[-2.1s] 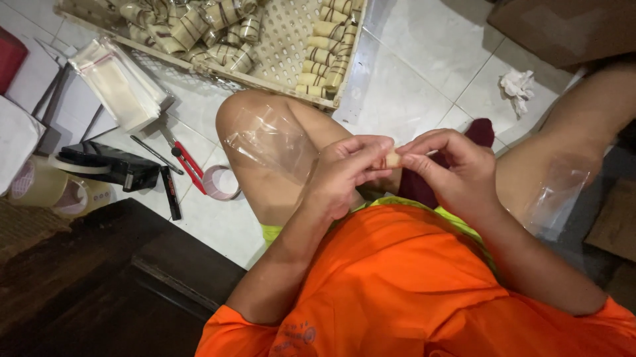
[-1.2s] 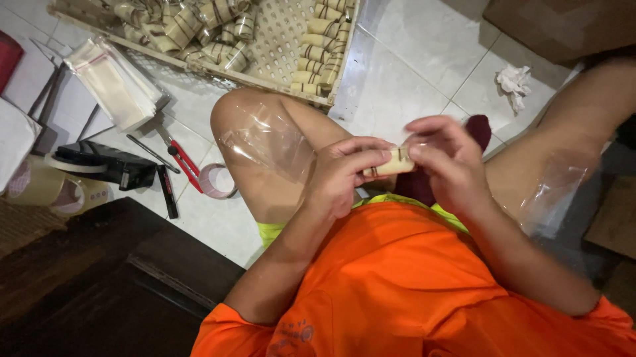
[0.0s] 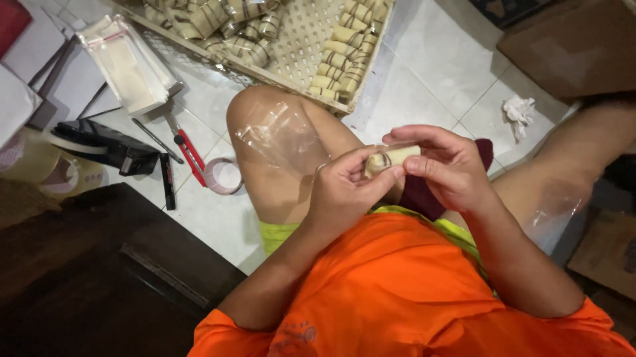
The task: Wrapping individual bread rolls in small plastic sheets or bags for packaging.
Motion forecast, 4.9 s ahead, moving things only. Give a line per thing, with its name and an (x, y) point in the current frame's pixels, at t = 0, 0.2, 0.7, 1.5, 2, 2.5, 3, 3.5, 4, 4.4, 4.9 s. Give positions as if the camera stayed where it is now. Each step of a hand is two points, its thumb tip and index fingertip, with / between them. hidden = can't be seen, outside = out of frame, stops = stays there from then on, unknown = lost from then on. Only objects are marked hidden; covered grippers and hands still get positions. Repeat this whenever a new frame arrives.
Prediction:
striped bread roll in clear plastic: (394, 159) (358, 147) hidden hidden hidden hidden hidden hidden hidden hidden hidden
striped bread roll: hidden hidden hidden hidden hidden hidden hidden (303, 50) (322, 32) (325, 48) (339, 76)
clear plastic sheet: (278, 137) (278, 137) (280, 126) (285, 140) (287, 136) (288, 138) (287, 138) (286, 133) (288, 122) (289, 125) (295, 126)
left hand: (396, 174)/(386, 151) (354, 143)/(354, 157) (205, 123)/(217, 112) (205, 109)/(208, 98) (215, 108)/(220, 100) (227, 107)/(232, 98) (234, 103)/(239, 99) (223, 103)/(228, 99) (248, 100)/(252, 87) (260, 102)/(261, 88) (275, 105)/(279, 94)
right hand: (404, 164)/(399, 131) (361, 173)/(363, 132) (268, 135)/(279, 91) (301, 58)/(293, 37) (302, 81)/(299, 78) (308, 86)/(287, 77) (305, 86)/(299, 85) (309, 59)/(300, 46) (339, 23)/(321, 22) (348, 26)/(311, 51) (349, 68)/(339, 70)

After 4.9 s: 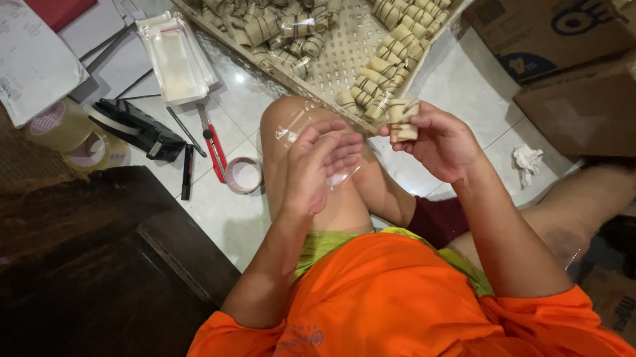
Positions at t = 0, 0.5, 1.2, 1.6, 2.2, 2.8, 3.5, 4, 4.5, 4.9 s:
striped bread roll: (402, 120) (424, 133) (417, 197) (413, 202) (411, 203) (417, 207) (415, 217) (423, 212) (413, 212) (420, 219)
clear plastic sheet: (332, 151) (375, 169) (412, 208) (415, 213) (411, 211) (417, 213) (415, 211) (425, 207) (414, 213) (421, 217)
left hand: (336, 135)/(340, 124) (372, 159)/(380, 154) (394, 175)/(407, 171) (406, 189)/(414, 178) (403, 187)/(413, 190) (413, 197)/(413, 184) (424, 199)/(424, 189) (430, 216)/(423, 194) (424, 220)/(422, 199) (418, 216)/(419, 201)
right hand: (414, 115)/(402, 114) (438, 138)/(427, 120) (414, 214)/(423, 190) (422, 232)/(430, 187) (417, 209)/(419, 208) (448, 224)/(442, 200) (435, 221)/(447, 222) (424, 221)/(442, 188) (428, 219)/(434, 212) (440, 209)/(439, 202)

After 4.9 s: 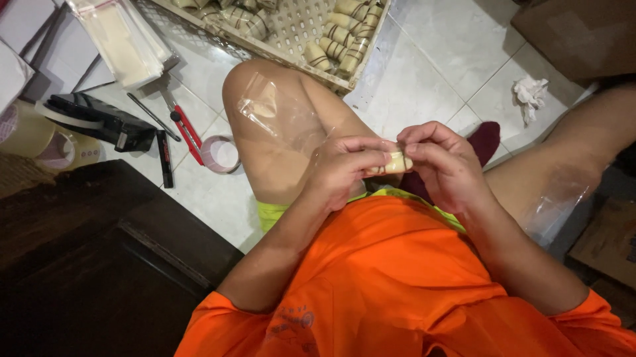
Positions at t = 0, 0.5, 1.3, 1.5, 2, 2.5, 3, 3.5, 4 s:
striped bread roll: (392, 163) (387, 164) (390, 155) (391, 148) (380, 140) (345, 118) hidden hidden hidden
clear plastic sheet: (393, 161) (388, 162) (392, 152) (394, 145) (381, 138) (345, 118) hidden hidden hidden
left hand: (387, 160)/(388, 144) (384, 157)/(384, 142) (384, 144)/(385, 139) (391, 159)/(387, 137) (380, 145)/(376, 124) (249, 104)/(250, 83) (209, 116)/(214, 104) (207, 75)/(207, 62) (199, 82)/(210, 74)
right hand: (410, 148)/(410, 141) (397, 151)/(401, 142) (397, 157)/(404, 143) (400, 149)/(405, 136) (394, 140)/(390, 115) (364, 99)/(353, 104) (280, 113)/(281, 108) (282, 32)/(285, 30) (300, 49)/(294, 31)

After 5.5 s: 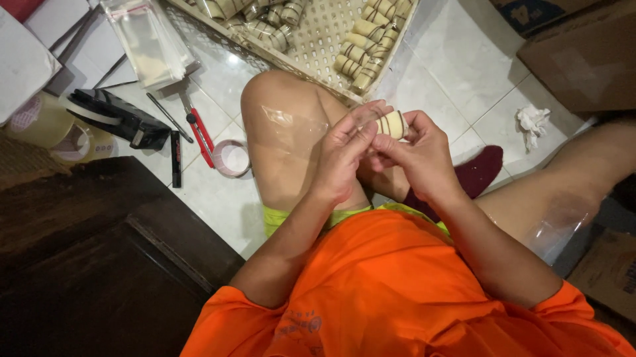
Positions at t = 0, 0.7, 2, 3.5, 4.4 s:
striped bread roll: (390, 125) (384, 152) (380, 151) hidden hidden
clear plastic sheet: (376, 123) (382, 147) (382, 148) hidden hidden
clear plastic sheet: (292, 129) (292, 129) (292, 129) (270, 127) (255, 114)
left hand: (372, 119)/(380, 101) (389, 134)/(389, 129) (379, 142)/(381, 129) (198, 109)/(203, 117) (232, 89)/(242, 88)
right hand: (375, 139)/(391, 129) (396, 149)/(404, 146) (382, 169)/(387, 147) (290, 127)/(299, 93) (330, 71)/(328, 67)

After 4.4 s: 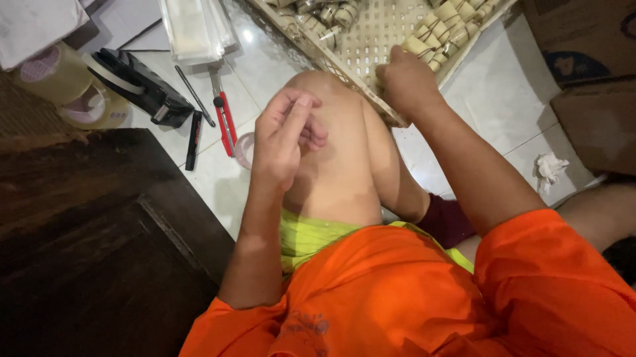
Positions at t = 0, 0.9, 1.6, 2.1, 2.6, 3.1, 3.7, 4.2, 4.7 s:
striped bread roll: hidden (447, 51) (455, 173) (435, 193) (459, 194) (452, 207) (459, 201) (455, 205) (462, 212)
clear plastic sheet: (323, 134) (370, 155) (410, 176) (433, 210) (456, 205) (454, 201) (461, 202) (457, 203) (467, 211)
left hand: (304, 102)/(312, 101) (343, 114)/(357, 110) (408, 151)/(423, 144) (427, 161)/(441, 157) (460, 182)/(457, 163) (467, 195)/(459, 170) (467, 213)/(462, 191) (453, 204)/(452, 186) (471, 210)/(469, 194)
right hand: (385, 86)/(384, 81) (453, 58)/(448, 21) (451, 186)/(452, 161) (450, 202)/(445, 184) (472, 228)/(509, 178) (465, 213)/(479, 211) (464, 213)/(467, 177) (469, 198)/(472, 192) (457, 224)/(480, 218)

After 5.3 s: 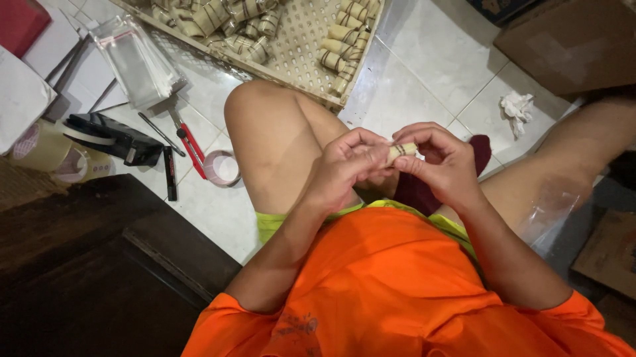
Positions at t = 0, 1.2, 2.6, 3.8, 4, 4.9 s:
clear plastic sheet: hidden (509, 244) (486, 247) (231, 148) (206, 137) (261, 101)
left hand: (387, 151)/(386, 145) (410, 107)/(394, 84) (458, 234)/(460, 208) (85, 114)/(78, 97) (116, 102)/(114, 88) (239, 92)/(250, 75)
right hand: (393, 163)/(400, 145) (548, 277)/(566, 263) (492, 270)/(513, 233) (227, 133)/(222, 92) (277, 66)/(269, 48) (329, 72)/(307, 40)

